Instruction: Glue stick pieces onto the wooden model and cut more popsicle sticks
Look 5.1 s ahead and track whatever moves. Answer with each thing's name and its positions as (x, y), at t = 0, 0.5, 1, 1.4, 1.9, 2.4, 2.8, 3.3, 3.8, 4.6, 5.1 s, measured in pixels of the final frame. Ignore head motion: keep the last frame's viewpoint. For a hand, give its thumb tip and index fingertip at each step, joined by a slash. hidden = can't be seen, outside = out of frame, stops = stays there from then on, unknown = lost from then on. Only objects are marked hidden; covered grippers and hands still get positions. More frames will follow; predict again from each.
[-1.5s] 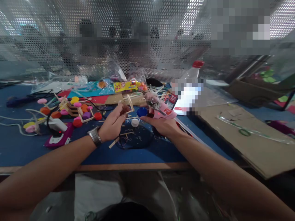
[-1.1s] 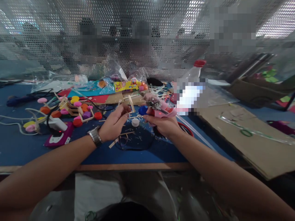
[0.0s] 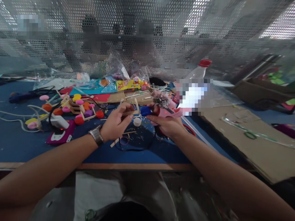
pink hot glue gun: (165, 105) (172, 107) (170, 108) (169, 109) (168, 110) (167, 109) stops
wooden popsicle stick model piece: (134, 108) (137, 113) (139, 115) (138, 116) (137, 114) stops
left hand: (133, 116)/(133, 112) (133, 118)/(133, 113) (132, 117)/(132, 113) (137, 116)/(133, 113) (138, 112)/(132, 113) (138, 114)/(132, 112) (138, 114)/(132, 113) (139, 114)/(132, 112) (136, 113)/(131, 110) stops
right hand: (145, 115)/(151, 112) (148, 118)/(159, 114) (146, 118)/(156, 116) (145, 119)/(152, 115) (145, 119)/(154, 116) stops

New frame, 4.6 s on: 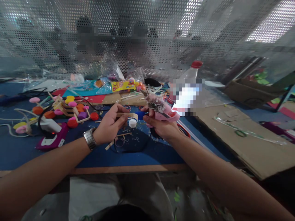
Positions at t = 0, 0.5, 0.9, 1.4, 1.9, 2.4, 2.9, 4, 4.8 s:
pink hot glue gun: (162, 109) (162, 109) (161, 109) (161, 109) (161, 109) (161, 105) (160, 104) (153, 107) (154, 108)
wooden popsicle stick model piece: (131, 115) (131, 116) (131, 116) (131, 116) (131, 116) (131, 109) (136, 111) stops
blue pom-pom: (141, 115) (141, 115) (141, 115) (141, 116) (141, 116) (137, 110) (141, 111) (134, 112) (134, 112)
left hand: (131, 115)/(126, 113) (130, 115)/(126, 113) (130, 115)/(126, 114) (129, 115)/(126, 114) (129, 115)/(126, 114) (130, 111)/(126, 112) (129, 118)/(138, 116) (140, 130)/(144, 126) (140, 129)/(143, 126)
right hand: (141, 117)/(150, 117) (141, 118)/(150, 117) (141, 119)/(150, 117) (140, 119)/(150, 118) (140, 119)/(150, 117) (142, 113)/(146, 113) (143, 111)/(144, 108) (136, 118)/(136, 110) (136, 118)/(136, 111)

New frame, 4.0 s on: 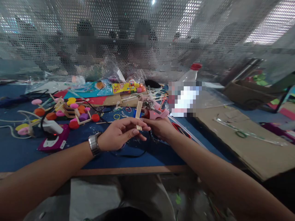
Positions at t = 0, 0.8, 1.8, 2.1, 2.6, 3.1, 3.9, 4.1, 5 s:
wooden popsicle stick model piece: (138, 115) (138, 115) (138, 115) (139, 115) (140, 120) (141, 119) (136, 128) (134, 128) (131, 122)
blue pom-pom: (135, 114) (135, 114) (135, 113) (135, 113) (136, 115) (136, 114) (132, 118) (132, 119) (128, 113)
left hand: (141, 131)/(145, 127) (141, 130)/(145, 127) (140, 130)/(148, 124) (140, 132)/(149, 125) (143, 138)/(150, 133) (135, 122)/(131, 115) (139, 125)/(135, 115) (139, 126)/(135, 116) (134, 119)/(127, 109)
right hand: (137, 119)/(137, 111) (138, 120)/(137, 112) (138, 121)/(137, 112) (138, 120)/(139, 112) (140, 118)/(139, 109) (138, 119)/(141, 111) (135, 125)/(143, 117) (136, 123)/(142, 117) (140, 116)/(146, 114)

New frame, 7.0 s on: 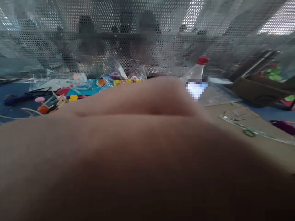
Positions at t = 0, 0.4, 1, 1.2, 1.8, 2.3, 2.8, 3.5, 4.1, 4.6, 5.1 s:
pink hot glue gun: hidden hidden (156, 105) (156, 108) (155, 110) (154, 111) (154, 111) (155, 109) (156, 107) stops

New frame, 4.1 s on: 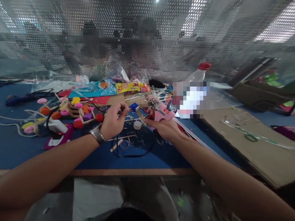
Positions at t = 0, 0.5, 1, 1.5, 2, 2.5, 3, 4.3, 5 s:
pink hot glue gun: (160, 110) (161, 110) (161, 110) (165, 107) (165, 107) (165, 107) (165, 108) (163, 111) (164, 111)
wooden popsicle stick model piece: (141, 115) (141, 115) (142, 116) (146, 112) (146, 112) (145, 112) (145, 112) (139, 121) (136, 119)
blue pom-pom: (134, 107) (134, 108) (134, 109) (139, 103) (138, 104) (137, 105) (138, 105) (129, 118) (125, 119)
left hand: (130, 108)/(127, 111) (125, 103)/(124, 108) (123, 101)/(121, 108) (132, 110)/(129, 115) (136, 113)/(129, 120) (134, 113)/(134, 113) (132, 112)/(133, 107) (141, 125)/(137, 118) (139, 122)/(137, 117)
right hand: (142, 119)/(147, 114) (142, 119)/(149, 114) (142, 119)/(148, 115) (148, 114)/(154, 110) (148, 114)/(154, 111) (148, 114)/(154, 111) (148, 114)/(154, 112) (146, 121)/(150, 117) (147, 117)/(152, 117)

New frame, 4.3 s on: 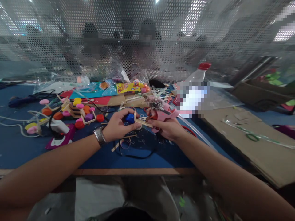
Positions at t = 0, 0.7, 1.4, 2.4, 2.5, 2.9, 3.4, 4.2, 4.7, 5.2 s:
wooden popsicle stick model piece: (140, 121) (137, 119) (127, 109) stops
left hand: (142, 125)/(138, 118) (140, 121)/(138, 117) (131, 110)/(129, 107) (133, 112)/(130, 108) stops
right hand: (147, 121)/(151, 117) (148, 117)/(153, 117) (159, 115)/(160, 117) (156, 118)/(158, 120) stops

